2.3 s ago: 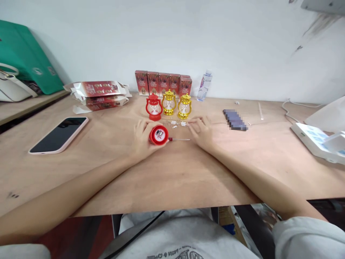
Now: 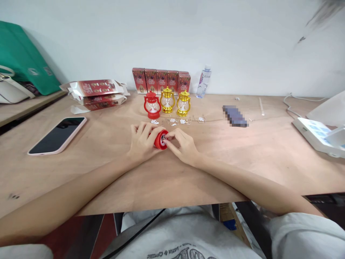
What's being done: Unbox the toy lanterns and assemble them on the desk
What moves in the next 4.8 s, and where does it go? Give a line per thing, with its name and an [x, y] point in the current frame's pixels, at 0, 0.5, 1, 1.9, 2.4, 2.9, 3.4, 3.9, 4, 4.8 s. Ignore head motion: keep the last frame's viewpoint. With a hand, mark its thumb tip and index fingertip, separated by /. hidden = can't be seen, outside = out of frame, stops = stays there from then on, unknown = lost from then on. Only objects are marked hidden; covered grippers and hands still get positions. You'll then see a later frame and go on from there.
right hand: [166, 141]/[166, 141] [170, 139]/[171, 141] [168, 141]/[164, 141] [168, 139]/[166, 140] [166, 139]/[165, 139] [166, 139]/[165, 139] [167, 139]/[170, 141] [174, 143]/[174, 138] [177, 157]/[176, 154] [202, 115]/[203, 116]

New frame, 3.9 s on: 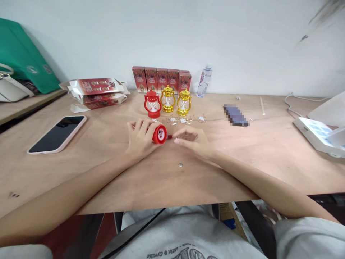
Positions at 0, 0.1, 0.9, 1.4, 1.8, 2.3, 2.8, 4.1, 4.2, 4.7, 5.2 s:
red toy lantern: [158, 134] [158, 134] [158, 135] [159, 135] [161, 133] [158, 130] [159, 135] [203, 97] [200, 98] [198, 102] [198, 102]
left hand: [164, 135]/[160, 125] [164, 135]/[160, 125] [166, 136]/[162, 126] [164, 134]/[163, 126] [166, 143]/[178, 148] [161, 131]/[162, 121] [165, 135]/[176, 134] [171, 148]/[185, 146] [171, 148]/[185, 146] [171, 149]/[184, 145] [170, 149]/[182, 145]
right hand: [174, 143]/[174, 138] [178, 156]/[176, 154] [203, 114]/[203, 116] [185, 120]/[183, 119] [170, 140]/[167, 139] [201, 103]/[201, 102] unknown

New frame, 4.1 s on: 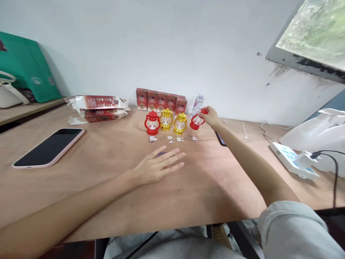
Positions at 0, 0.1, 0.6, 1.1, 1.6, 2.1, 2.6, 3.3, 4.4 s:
red printed lantern box: [181, 105] [181, 105] [181, 105] [182, 104] [185, 102] [166, 158] [163, 156] [165, 157] [164, 159]
left hand: [170, 166]/[183, 165] [170, 166]/[183, 164] [169, 167]/[182, 164] [168, 167]/[180, 164] [166, 156]/[152, 130] [153, 163]/[158, 145] [152, 163]/[156, 144] [153, 163]/[158, 142] [152, 147]/[152, 136]
right hand: [197, 114]/[201, 111] [194, 116]/[197, 113] [196, 97]/[197, 98] [179, 111]/[182, 98] [199, 107]/[202, 98] [187, 153]/[181, 147] [184, 158]/[179, 146] [185, 161]/[187, 150] [173, 144]/[169, 135]

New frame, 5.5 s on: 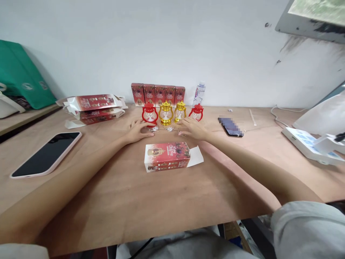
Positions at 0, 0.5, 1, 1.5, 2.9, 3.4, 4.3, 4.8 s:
red printed lantern box: [167, 156] [167, 156] [167, 156] [167, 156] [166, 154] [166, 154] [163, 151] [160, 147]
left hand: [154, 134]/[153, 126] [150, 139]/[146, 124] [149, 139]/[145, 125] [144, 129]/[140, 123] [158, 167]/[158, 147] [159, 167]/[157, 148] [156, 164]/[154, 144] [154, 160]/[151, 140]
right hand: [177, 135]/[177, 126] [183, 133]/[184, 126] [182, 126]/[184, 123] [196, 131]/[205, 118] [190, 159]/[193, 167] [184, 163]/[180, 154] [187, 158]/[184, 149] [190, 151]/[188, 144]

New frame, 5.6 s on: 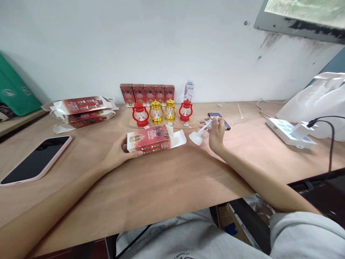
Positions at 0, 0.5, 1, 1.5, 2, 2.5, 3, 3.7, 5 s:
red printed lantern box: [149, 140] [147, 138] [145, 145] [143, 155] [140, 157] [142, 160] [141, 160] [143, 159] [93, 127]
left hand: [144, 152]/[139, 136] [138, 142]/[123, 132] unknown
right hand: [214, 117]/[212, 121] [202, 124]/[203, 122] [187, 151]/[190, 140] [162, 167]/[165, 152] [164, 167]/[164, 153] [169, 176]/[172, 165] [169, 166]/[165, 170] [171, 167]/[165, 164] [172, 155]/[165, 151]

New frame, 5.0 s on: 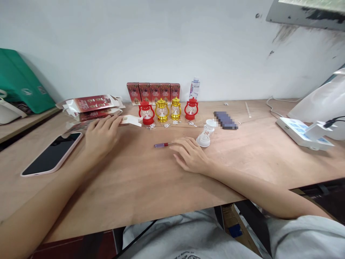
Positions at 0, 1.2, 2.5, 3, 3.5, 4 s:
white toy lantern: [206, 134] [202, 132] [174, 148] [175, 145] [172, 152] [171, 150]
small screwdriver: [164, 145] [164, 144] [151, 139] [152, 137] stops
left hand: [115, 128]/[123, 117] [158, 148]/[161, 145] [161, 156]/[162, 158] [156, 137]/[153, 146] [156, 143]/[153, 152] [159, 140]/[154, 150]
right hand: [178, 153]/[171, 149] [194, 134]/[206, 116] [172, 163]/[174, 142] [186, 135]/[185, 140] [181, 140]/[181, 146] [179, 138]/[181, 145]

